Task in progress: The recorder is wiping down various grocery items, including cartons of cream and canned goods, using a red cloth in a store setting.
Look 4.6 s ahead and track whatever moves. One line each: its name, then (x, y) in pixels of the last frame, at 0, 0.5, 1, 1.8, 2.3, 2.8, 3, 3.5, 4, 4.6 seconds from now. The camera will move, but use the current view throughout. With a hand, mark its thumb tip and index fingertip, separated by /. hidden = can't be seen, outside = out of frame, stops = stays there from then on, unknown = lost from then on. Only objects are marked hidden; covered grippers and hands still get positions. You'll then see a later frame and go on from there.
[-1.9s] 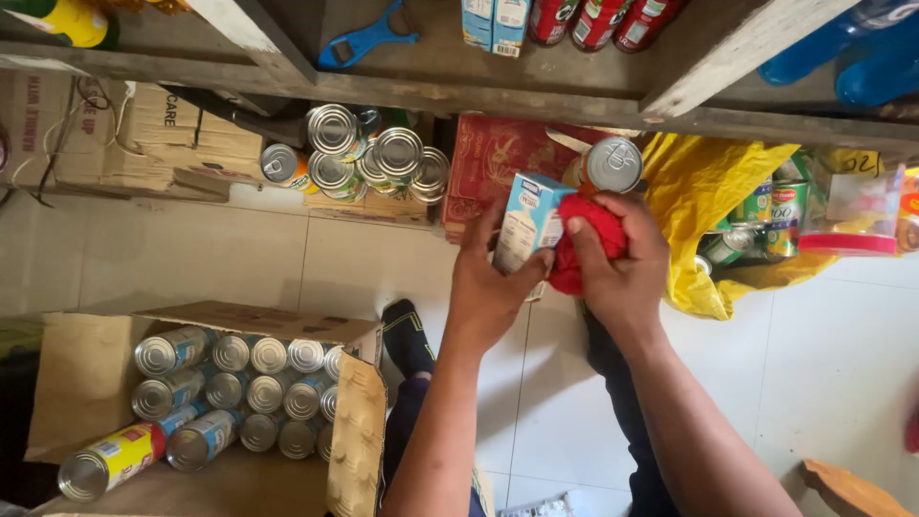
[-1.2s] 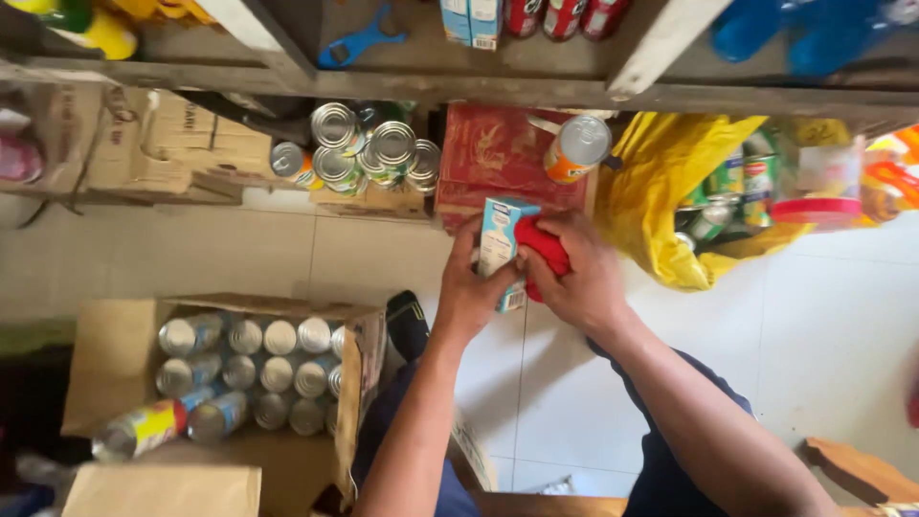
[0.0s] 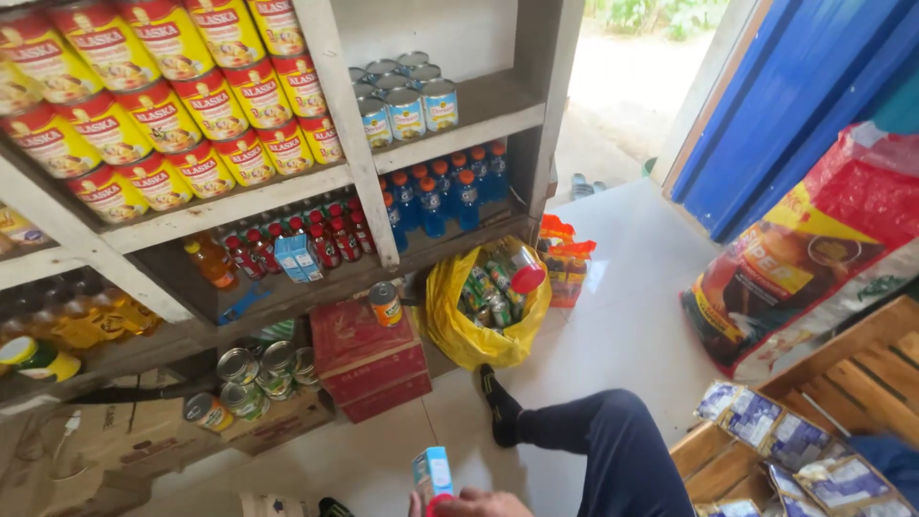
red cloth: (441, 506) (451, 516) outside outside (482, 499) (483, 479) outside outside (481, 494) (493, 486)
right hand: (460, 513)/(440, 502) (466, 497)/(454, 474) outside/(463, 508) outside/(481, 492) outside/(469, 485) (489, 504)/(484, 471) outside outside (488, 515)/(490, 488) (487, 493)/(488, 474)

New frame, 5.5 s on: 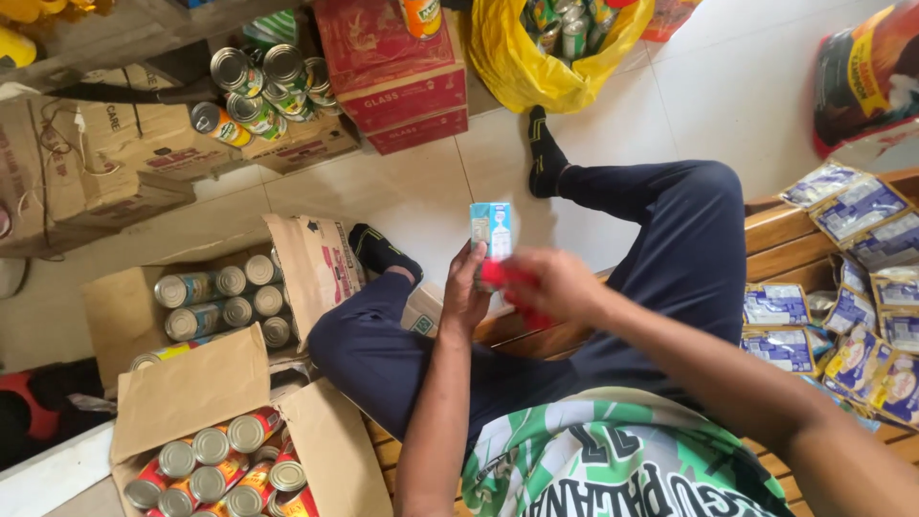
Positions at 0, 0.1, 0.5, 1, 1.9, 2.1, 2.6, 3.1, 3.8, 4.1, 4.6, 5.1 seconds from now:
light blue Nestle cream carton: (491, 241) (490, 249) (492, 249) (501, 247) (500, 246) (496, 260) (499, 260) (500, 252) (503, 258) (502, 254) (506, 263) (495, 254)
red cloth: (514, 289) (527, 252) (492, 286) (503, 264) (500, 267) (507, 243) (535, 224) (506, 285) (507, 254) (515, 261) (520, 220) (526, 265)
right hand: (513, 286)/(502, 268) (522, 250)/(511, 229) (509, 297)/(490, 281) (514, 283)/(496, 264) (514, 276)/(498, 261) (514, 258)/(499, 238) (527, 227)/(529, 197) (514, 297)/(499, 278) (520, 275)/(508, 250) (519, 278)/(522, 251) (524, 239)/(524, 211) (518, 269)/(522, 255)

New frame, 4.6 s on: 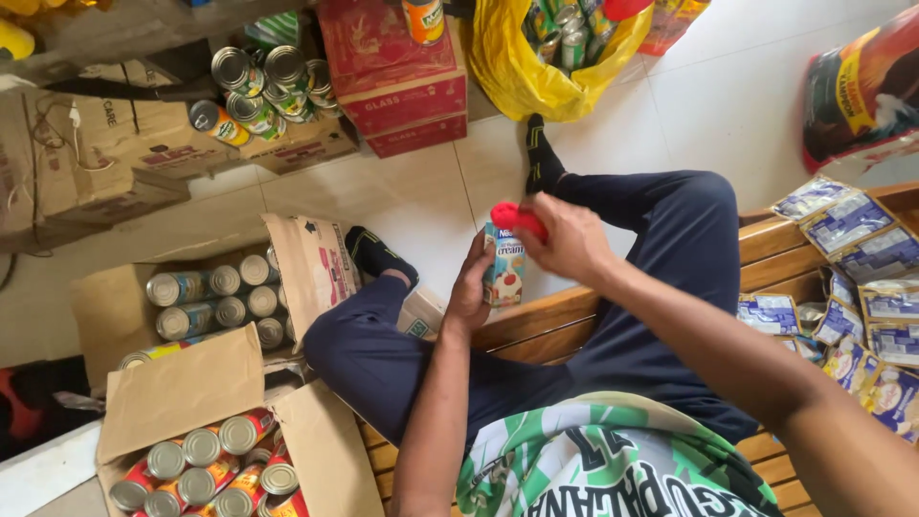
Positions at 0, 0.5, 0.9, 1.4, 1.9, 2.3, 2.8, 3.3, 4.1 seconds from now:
light blue Nestle cream carton: (504, 264) (492, 255) (487, 256) (492, 255) (500, 266) (494, 254) (507, 270) (509, 271) (492, 258)
red cloth: (518, 221) (524, 266) (505, 303) (502, 284) (531, 236) (542, 253) (526, 250) (519, 253) (537, 293)
left hand: (488, 246)/(490, 223) (491, 245)/(489, 227) (484, 242)/(486, 229) (477, 236)/(486, 233) (493, 250)/(488, 228) (521, 268)/(492, 230) (517, 280)/(513, 241) (522, 280)/(517, 243) (510, 271)/(499, 232)
right hand: (522, 240)/(523, 212) (516, 270)/(520, 256) (516, 256)/(521, 242) (505, 302)/(510, 290) (530, 242)/(534, 218) (535, 249)/(531, 224) (519, 256)/(524, 241) (513, 255)/(520, 244) (529, 295)/(539, 282)

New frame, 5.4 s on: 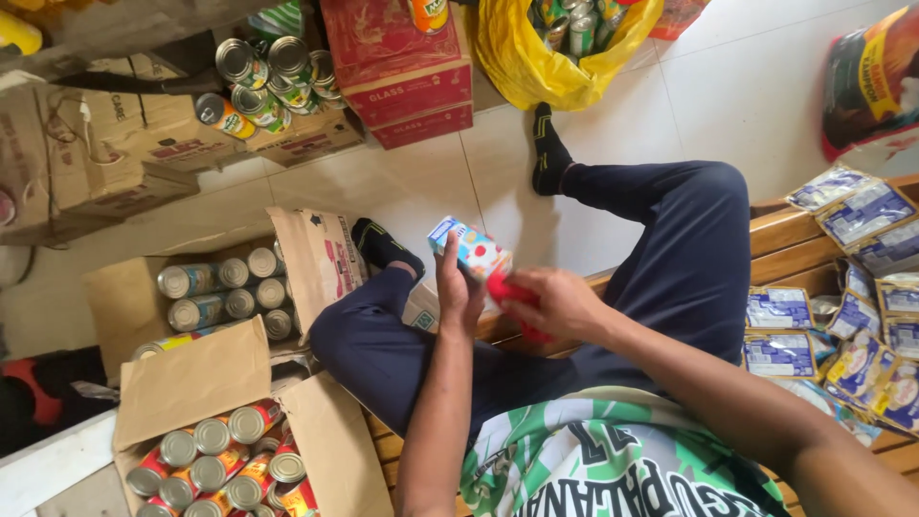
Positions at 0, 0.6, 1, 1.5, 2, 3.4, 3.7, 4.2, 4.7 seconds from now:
light blue Nestle cream carton: (471, 250) (474, 255) (472, 253) (469, 256) (470, 257) (466, 242) (470, 247) (486, 310) (513, 337)
red cloth: (515, 299) (504, 295) (507, 278) (520, 279) (507, 264) (526, 284) (534, 297) (554, 381) (589, 424)
left hand: (448, 231)/(449, 226) (454, 225)/(454, 240) (448, 231)/(444, 247) (444, 231)/(443, 247) (442, 232)/(444, 250) (459, 240)/(447, 217) (410, 248)/(426, 201) (450, 310)/(451, 261) (480, 352)/(509, 302)
right hand: (509, 304)/(512, 288) (494, 296)/(505, 285) (498, 276)/(513, 273) (505, 268)/(512, 249) (503, 271)/(508, 259) (516, 274)/(523, 262) (518, 305)/(528, 289) (540, 374)/(542, 356) (580, 413)/(576, 402)

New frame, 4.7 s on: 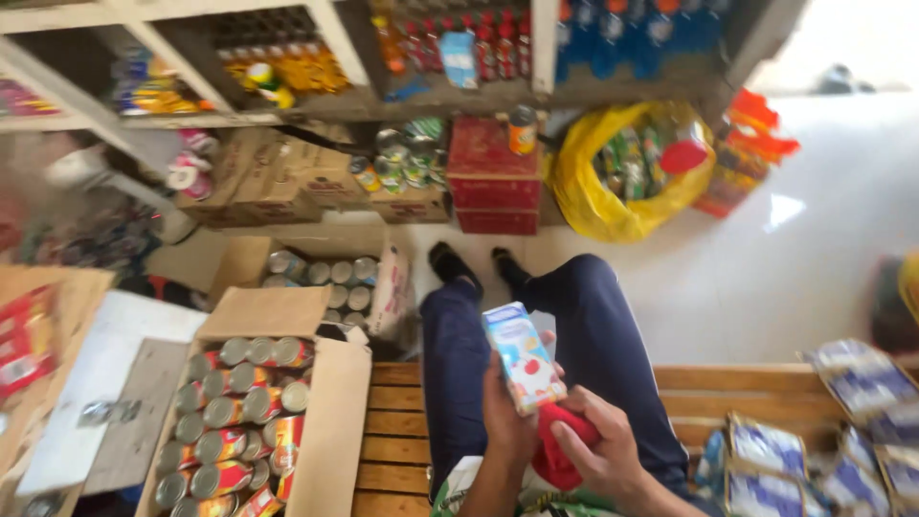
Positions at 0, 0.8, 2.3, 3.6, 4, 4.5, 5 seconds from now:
light blue Nestle cream carton: (523, 358) (475, 332) (460, 322) (462, 314) (454, 327) (456, 345) (468, 356)
red cloth: (561, 441) (516, 337) (478, 320) (468, 339) (487, 313) (480, 307) (494, 307)
left hand: (493, 358)/(528, 331) (456, 332)/(462, 306) (448, 319)/(452, 297) (436, 318)/(450, 303) (437, 329)/(446, 314) (442, 338)/(444, 324) (462, 348)/(463, 329)
right hand: (556, 428)/(556, 420) (515, 341)/(515, 309) (476, 305)/(472, 292) (461, 339)/(467, 324) (470, 335)/(479, 311) (473, 308)/(479, 295) (485, 311)/(493, 295)

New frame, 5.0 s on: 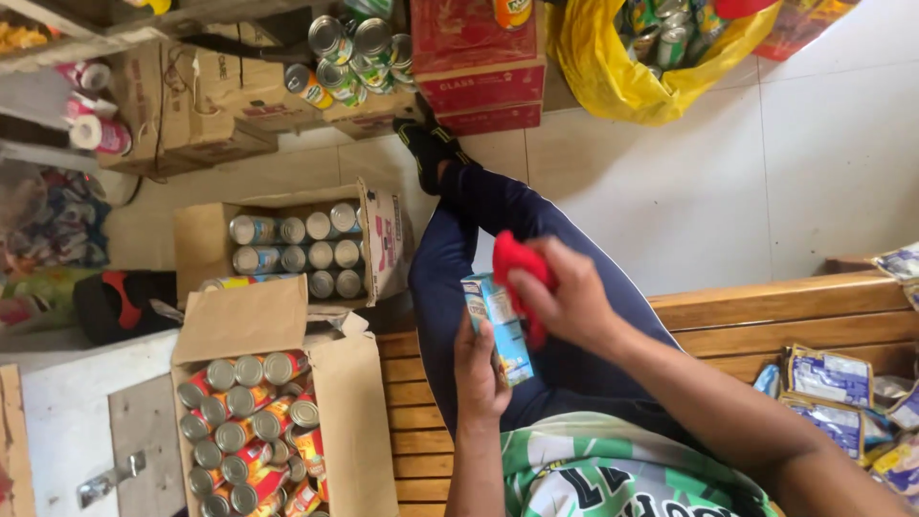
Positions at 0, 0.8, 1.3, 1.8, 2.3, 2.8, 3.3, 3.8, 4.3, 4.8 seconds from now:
light blue Nestle cream carton: (497, 329) (512, 323) (528, 327) (523, 330) (516, 326) (508, 348) (511, 350) (478, 361) (494, 395) (481, 356)
red cloth: (523, 276) (546, 282) (547, 260) (557, 263) (542, 318) (561, 275) (553, 295) (502, 287) (538, 305) (560, 289)
left hand: (489, 324)/(484, 293) (487, 316)/(506, 299) (495, 312)/(514, 317) (554, 356)/(517, 287) (552, 352)/(522, 293) (517, 378)/(511, 297) (507, 376)/(515, 315) (465, 386)/(483, 315) (485, 430)/(517, 356) (475, 377)/(476, 315)
right hand: (512, 284)/(518, 258) (539, 288)/(538, 261) (547, 265)/(541, 245) (564, 255)/(567, 233) (548, 327)/(546, 302) (579, 245)/(572, 247) (566, 266)/(554, 266) (534, 340)/(550, 266) (563, 287)/(550, 244) (564, 323)/(544, 288)

